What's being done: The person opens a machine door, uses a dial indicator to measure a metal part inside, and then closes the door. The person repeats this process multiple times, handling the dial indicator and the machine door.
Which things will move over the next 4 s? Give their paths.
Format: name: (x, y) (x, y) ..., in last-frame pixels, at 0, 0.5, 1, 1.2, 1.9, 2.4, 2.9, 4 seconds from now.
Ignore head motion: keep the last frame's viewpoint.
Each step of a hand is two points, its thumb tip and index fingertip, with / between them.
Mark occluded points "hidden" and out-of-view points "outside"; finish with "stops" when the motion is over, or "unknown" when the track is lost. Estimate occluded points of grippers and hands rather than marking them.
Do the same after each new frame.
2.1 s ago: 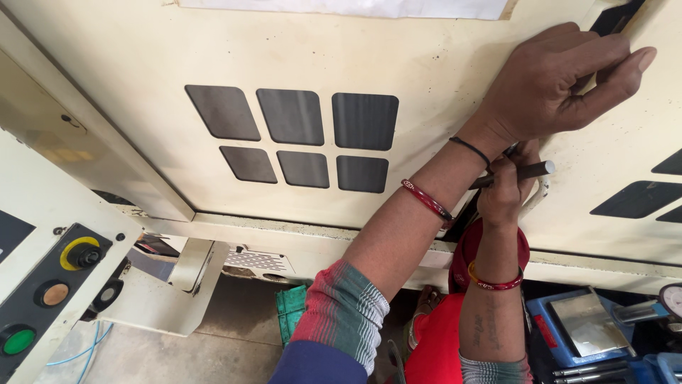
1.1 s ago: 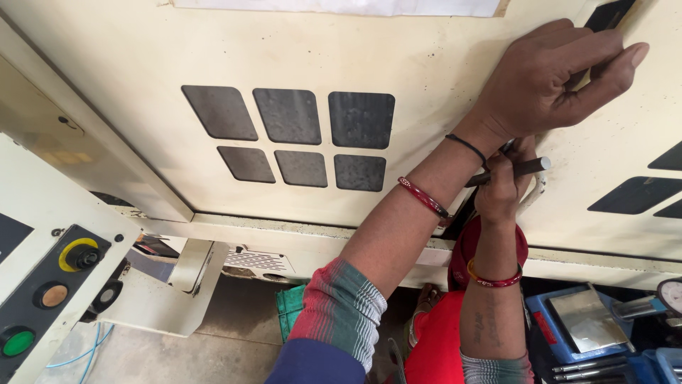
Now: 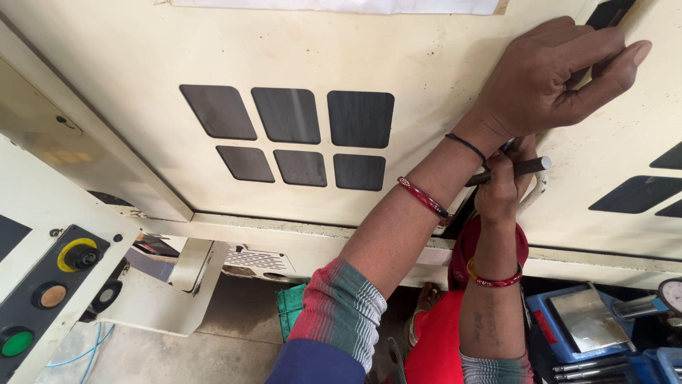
left hand: (646, 63)/(628, 65) (644, 63)/(626, 66) (644, 64)/(621, 71) (644, 66)/(621, 72) (643, 65)/(620, 70) (635, 70)/(621, 68) (632, 72)/(624, 68) (637, 69)/(623, 69)

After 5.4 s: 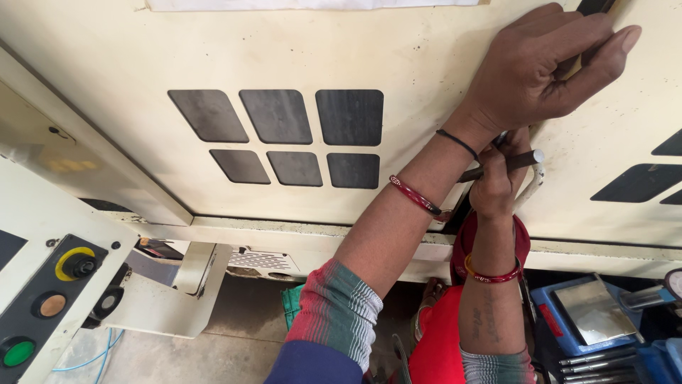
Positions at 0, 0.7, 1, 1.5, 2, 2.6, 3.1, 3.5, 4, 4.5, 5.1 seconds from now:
left hand: (634, 53)/(614, 57) (637, 49)/(612, 61) (637, 46)/(612, 58) (642, 37)/(604, 59) (634, 41)/(614, 53) (630, 45)/(621, 47) (630, 46)/(626, 46) (631, 45)/(626, 46) (629, 50)/(626, 42) (624, 54)/(629, 43) (620, 60)/(634, 32)

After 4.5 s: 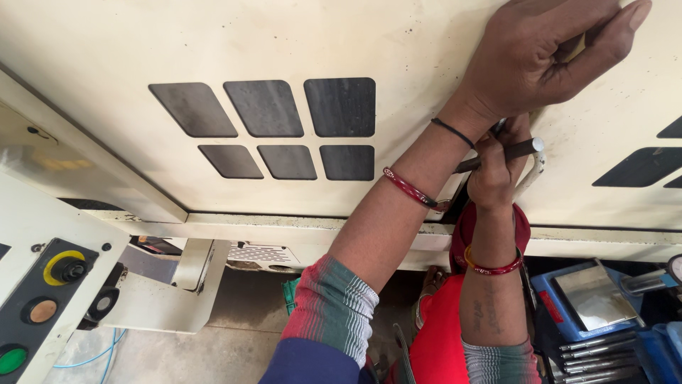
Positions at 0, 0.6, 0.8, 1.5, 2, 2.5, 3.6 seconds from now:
left hand: (631, 30)/(636, 19) (626, 37)/(642, 6) (626, 37)/(643, 7) (622, 38)/(638, 12) (617, 41)/(630, 14) (613, 47)/(626, 16) (620, 43)/(612, 41)

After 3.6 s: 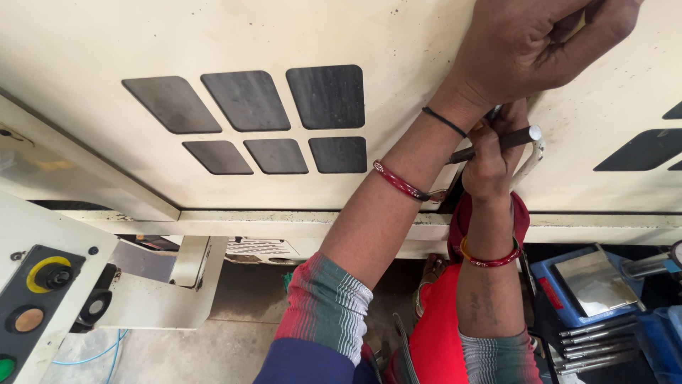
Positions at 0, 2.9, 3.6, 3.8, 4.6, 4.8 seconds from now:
cream sliding machine door with windows: (287, 90) (287, 90) (284, 89) (252, 90) (150, 106) (130, 112)
dark unmachined metal rod: (496, 144) (523, 162) (492, 214) (491, 225) (358, 144) (330, 122)
left hand: (625, 17)/(616, 14) (590, 46)/(584, 11) (544, 85)/(530, 84) (493, 85)/(481, 83) (244, 98)/(231, 92) (209, 111)/(174, 102)
right hand: (478, 123)/(483, 93) (506, 138)/(526, 104) (526, 178)/(502, 178) (550, 204)/(507, 189) (377, 134)/(390, 123) (344, 113)/(362, 98)

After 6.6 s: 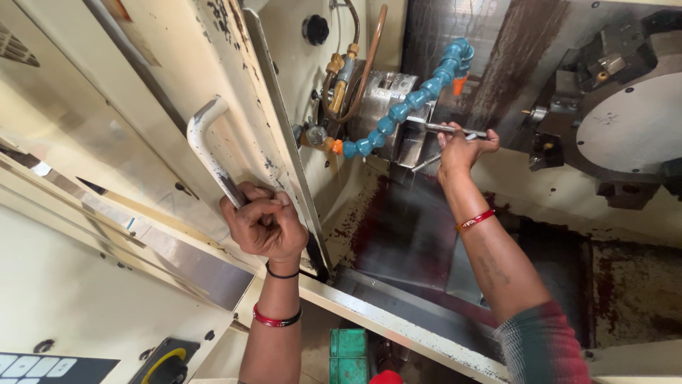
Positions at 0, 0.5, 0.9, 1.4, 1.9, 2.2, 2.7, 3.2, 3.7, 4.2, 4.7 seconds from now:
cream sliding machine door with windows: (197, 139) (193, 139) (191, 137) (196, 134) (237, 125) (300, 122) (362, 142) (386, 149) (449, 172) (462, 193) (455, 196)
dark unmachined metal rod: (456, 130) (440, 128) (440, 128) (440, 128) (439, 133) (439, 133) hidden hidden hidden hidden hidden
shiny machined metal rod: (440, 155) (421, 165) (422, 177) (428, 185) (342, 305) (279, 376) outside outside outside outside outside
left hand: (276, 192)/(273, 205) (276, 193)/(271, 208) (280, 193)/(273, 210) (280, 188)/(273, 202) (271, 162)/(245, 161) (311, 144)/(303, 143) (460, 177)/(452, 172) (655, 254)/(636, 249) outside outside outside
right hand: (455, 128)/(482, 126) (437, 132)/(458, 125) (436, 146)/(460, 129) (433, 153)/(457, 132) (336, 268)/(330, 236) (264, 354)/(243, 315) outside (345, 338)/(337, 306) outside outside outside

